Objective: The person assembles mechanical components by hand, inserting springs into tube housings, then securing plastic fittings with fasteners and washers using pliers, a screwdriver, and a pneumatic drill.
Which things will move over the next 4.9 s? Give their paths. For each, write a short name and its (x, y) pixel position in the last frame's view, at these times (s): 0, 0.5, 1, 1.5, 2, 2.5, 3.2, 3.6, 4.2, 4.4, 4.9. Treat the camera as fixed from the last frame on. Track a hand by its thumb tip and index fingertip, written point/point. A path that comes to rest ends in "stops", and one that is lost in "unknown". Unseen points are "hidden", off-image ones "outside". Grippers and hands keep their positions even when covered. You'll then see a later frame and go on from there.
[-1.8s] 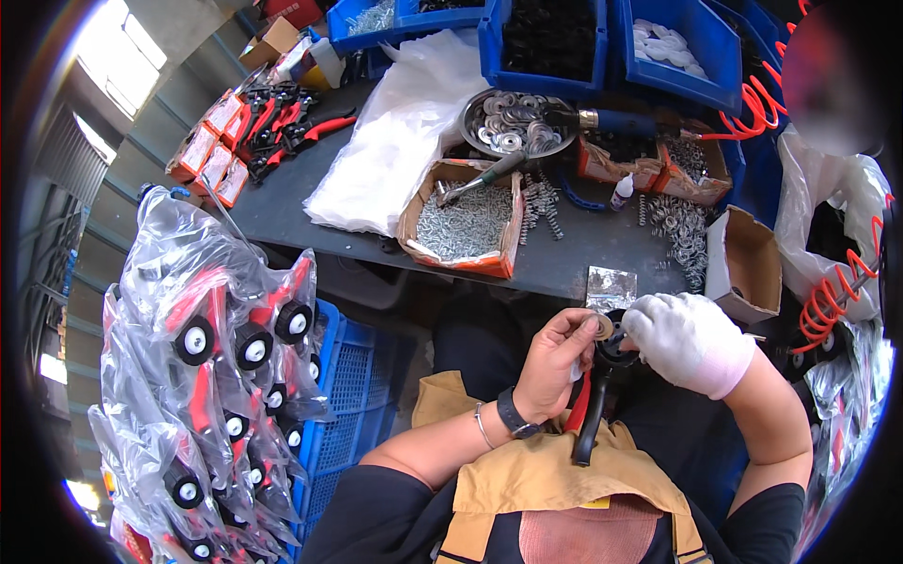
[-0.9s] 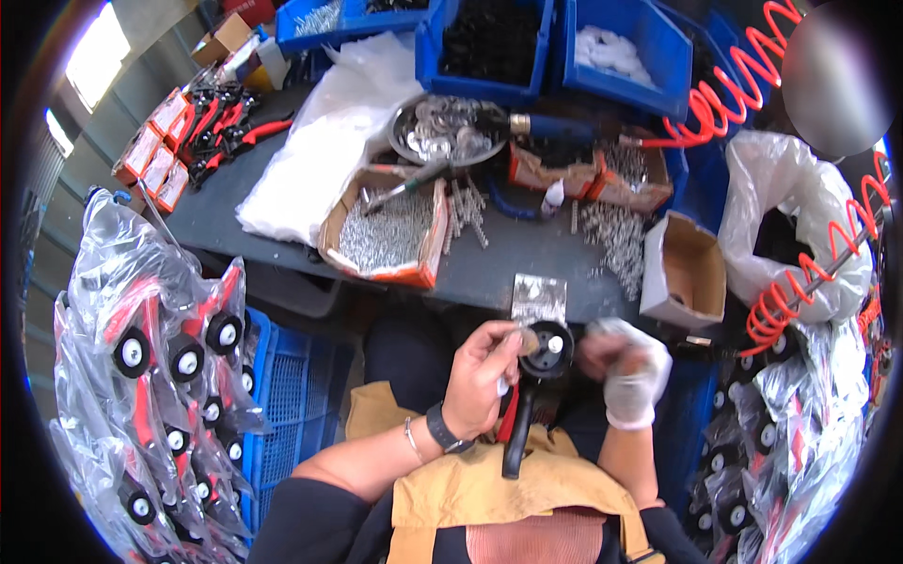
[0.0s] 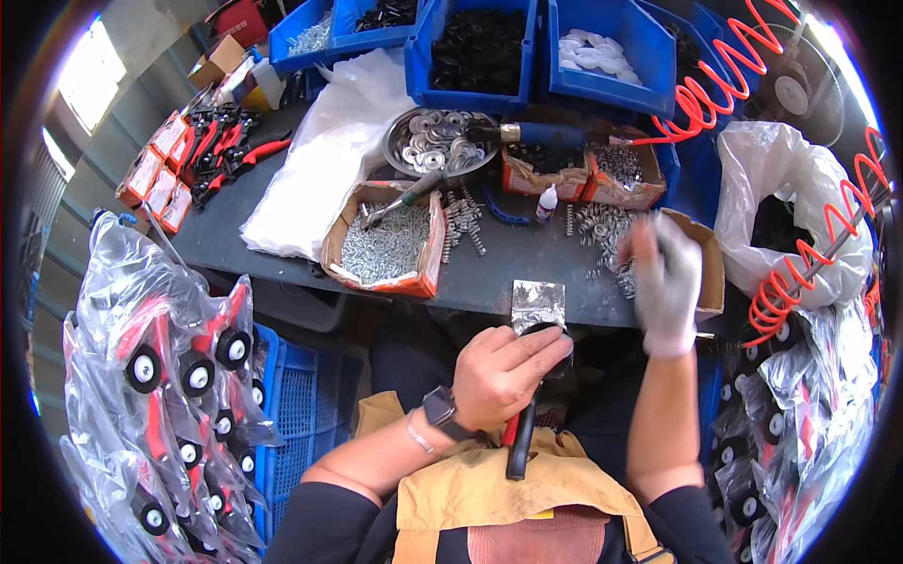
black caulking gun with red handle: (536, 384) (536, 384) (536, 384) (536, 384) (536, 384) (536, 384) (536, 264) (489, 162) (537, 282) (529, 268) (480, 321)
white plastic plunger disc: hidden (479, 336) (557, 345) (555, 337) (562, 344) (560, 345) (413, 42) (445, 90) outside (211, 69) (198, 137)
left hand: (544, 357)/(561, 340) (511, 357)/(484, 312) (577, 382)/(549, 301) (564, 357)/(558, 314) (563, 356)/(538, 288) (556, 350)/(536, 286) outside (507, 275)/(445, 219) (570, 356)/(542, 316) (565, 357)/(556, 344) (524, 367)/(513, 380)
right hand: (636, 223)/(630, 250) (629, 177)/(627, 172) (624, 201)/(630, 195) (576, 363)/(575, 337) (573, 408)/(571, 330) (582, 359)/(564, 348) (584, 413)/(592, 391) (618, 439)/(635, 426) (615, 431)/(603, 428) (698, 275)/(691, 276) (754, 249)/(758, 241)

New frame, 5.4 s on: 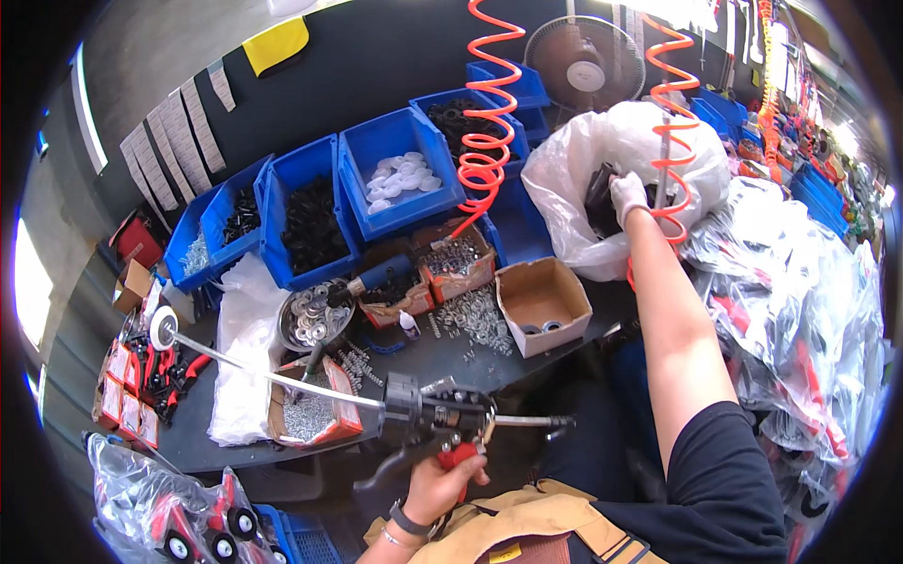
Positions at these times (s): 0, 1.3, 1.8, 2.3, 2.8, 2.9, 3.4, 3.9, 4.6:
black caulking gun with red handle: (437, 413) (453, 476) (474, 488) (460, 465) (480, 454) (473, 460) (457, 452) (434, 425) (441, 425)
white plastic plunger disc: (164, 327) hidden (488, 244) (269, 387) (136, 463) (156, 486) (238, 184) (343, 268) (346, 268)
black plastic housing cover: hidden hidden hidden hidden (528, 465) (528, 467) (477, 468) (441, 439) (442, 435)
black pneumatic screwdriver: (617, 330) (617, 330) (617, 330) (617, 330) (617, 330) (617, 330) (617, 330) (617, 330) (638, 367)
left hand: (480, 456)/(479, 457) (439, 491)/(444, 446) (478, 514)/(458, 474) (483, 493)/(473, 455) (508, 484)/(494, 436) (500, 479)/(477, 430) (487, 471)/(467, 432) (430, 406)/(435, 442) (314, 396)/(310, 394)
right hand: (609, 175)/(614, 176) (625, 491)/(625, 488) (603, 529)/(604, 517) (637, 473)/(640, 460) (514, 475)/(527, 434) (508, 473)/(522, 433) (523, 483)/(523, 463) (622, 357)/(636, 337) (622, 384)/(638, 364)

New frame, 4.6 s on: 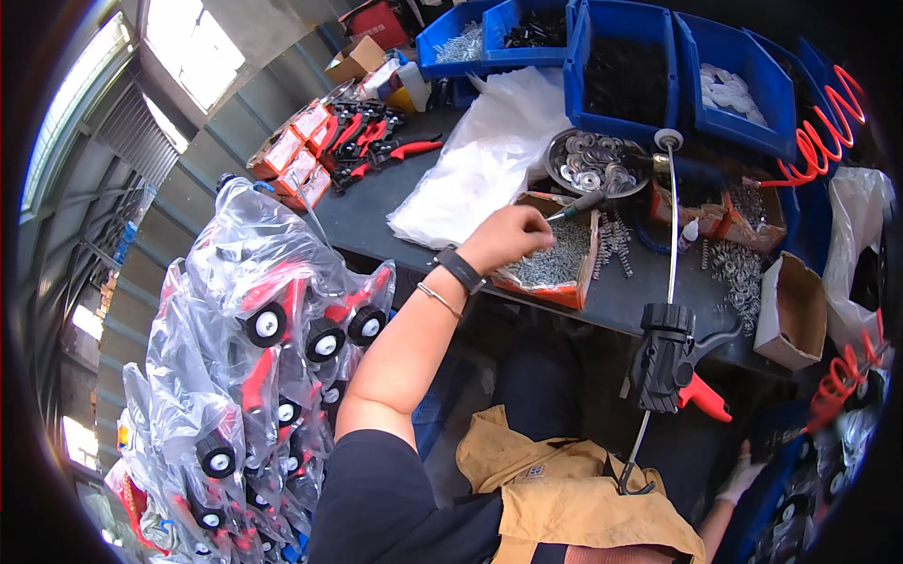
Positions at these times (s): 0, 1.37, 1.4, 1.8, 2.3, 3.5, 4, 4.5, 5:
black pneumatic screwdriver: (773, 440) (734, 489) (734, 489) (760, 443) (746, 354) (731, 502) (724, 504) (758, 457) (790, 336)
small silver screws: (547, 234) (632, 428) (632, 428) (566, 371) hidden (641, 422) (635, 438) (622, 418) (610, 398)
left hand: (549, 242)/(543, 237) (626, 405)/(632, 427) (627, 407)/(633, 428) (549, 336)/(567, 347) (663, 378)/(647, 390) (628, 412)/(643, 411) (624, 423)/(633, 437) (584, 366)/(608, 375) (563, 343)/(577, 342)
right hand: (752, 441)/(771, 437) (688, 525)/(786, 448) (690, 526)/(788, 448) (750, 450)/(830, 363) (711, 349)/(763, 293) (705, 538)/(811, 469) (688, 538)/(798, 469) (736, 510)/(818, 423) (763, 329)/(799, 278)

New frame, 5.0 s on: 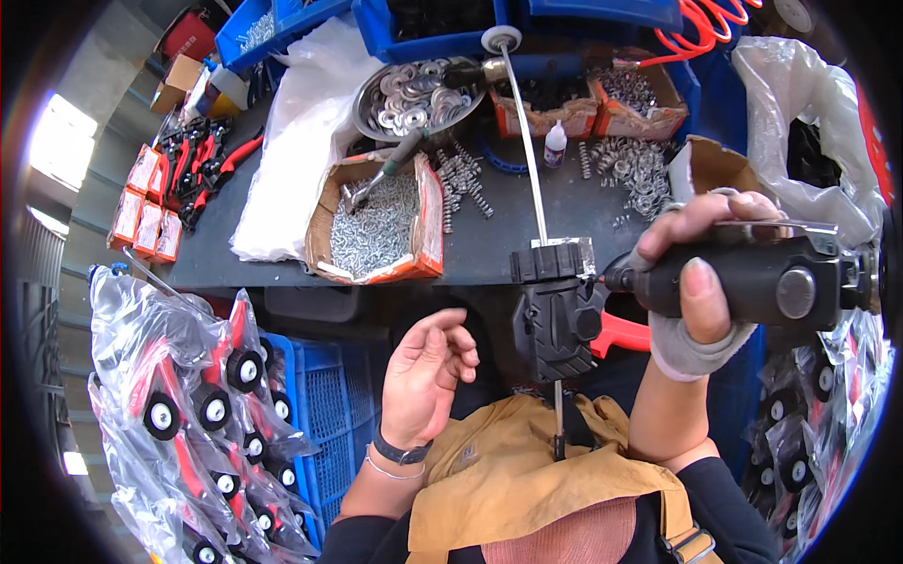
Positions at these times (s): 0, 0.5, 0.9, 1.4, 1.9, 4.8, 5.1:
black pneumatic screwdriver: (741, 282) (719, 272) (729, 496) outside (710, 507) hidden hidden
small silver screws: (507, 379) (485, 360) (528, 399) (572, 420) hidden hidden hidden
left hand: (432, 327)/(450, 319) (473, 327)/(490, 328) (512, 370)/(535, 379) (548, 395)/(570, 412) (448, 320)/(463, 346) unknown
right hand: (692, 274)/(736, 185) (653, 279)/(689, 182) (723, 537)/(835, 431) outside/(768, 530) (670, 528)/(781, 430) (606, 563)/(607, 560) outside

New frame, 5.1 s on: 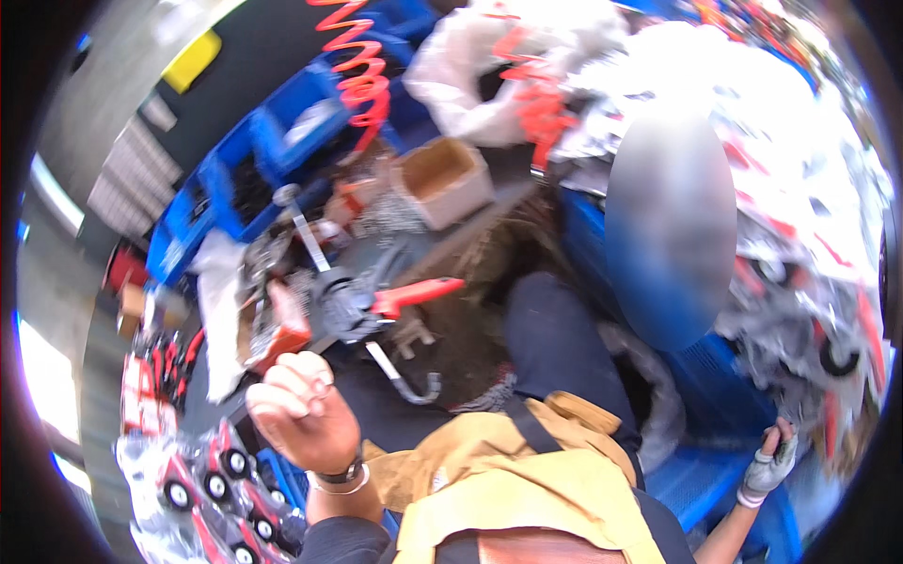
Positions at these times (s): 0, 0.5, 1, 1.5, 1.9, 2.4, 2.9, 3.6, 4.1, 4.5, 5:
large blue plastic crate: (727, 508) hidden hidden hidden hidden (651, 485) (696, 559) outside outside (694, 562) (659, 545)
left hand: (257, 419)/(298, 414) (250, 404)/(246, 399) (388, 460)/(394, 460) (444, 522)/(451, 522) (389, 552)/(396, 550) (343, 429)/(350, 428) (304, 290)/(313, 275) (629, 553)/outside (576, 526)/(580, 526) (571, 525)/(579, 533) (537, 502)/(554, 514)
right hand: (773, 430)/(775, 419) (530, 351)/(520, 351) (573, 306)/(571, 299) (525, 363)/(514, 357) (507, 394)/(506, 391) (535, 423)/(528, 408) (637, 538)/(685, 515) (608, 544)/(639, 536) outside outside outside

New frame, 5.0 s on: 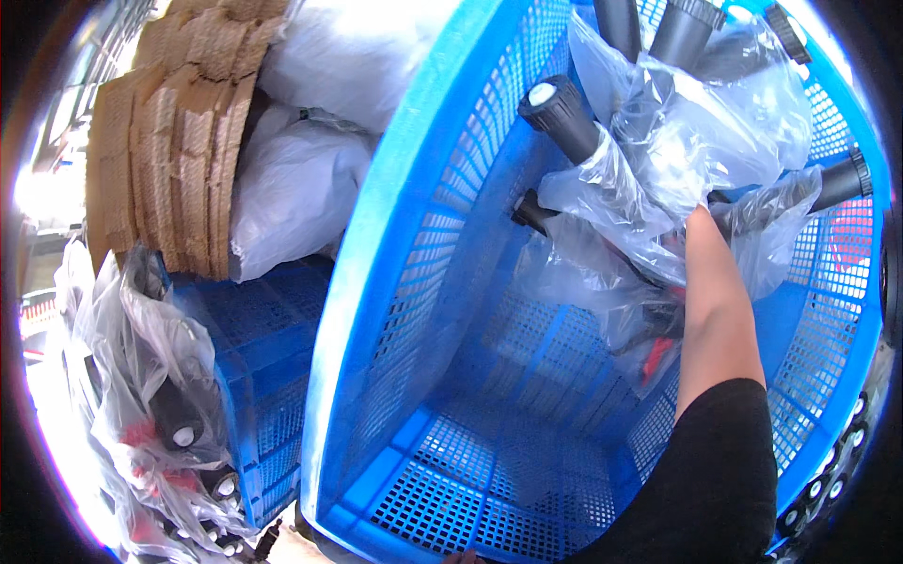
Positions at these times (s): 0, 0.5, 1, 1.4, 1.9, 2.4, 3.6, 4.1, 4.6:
large blue plastic crate: (578, 296) (572, 304) (602, 302) (608, 296) (546, 426) hidden hidden hidden hidden
black barrel tube: hidden hidden hidden (795, 214) (774, 330) hidden hidden hidden outside
left hand: outside outside outside (501, 546)/(500, 537) (515, 536)/(523, 521) unknown
right hand: (672, 188)/(668, 187) (655, 181)/(651, 179) (703, 165)/(698, 156) (719, 152)/(719, 137) (764, 353)/(794, 280) unknown

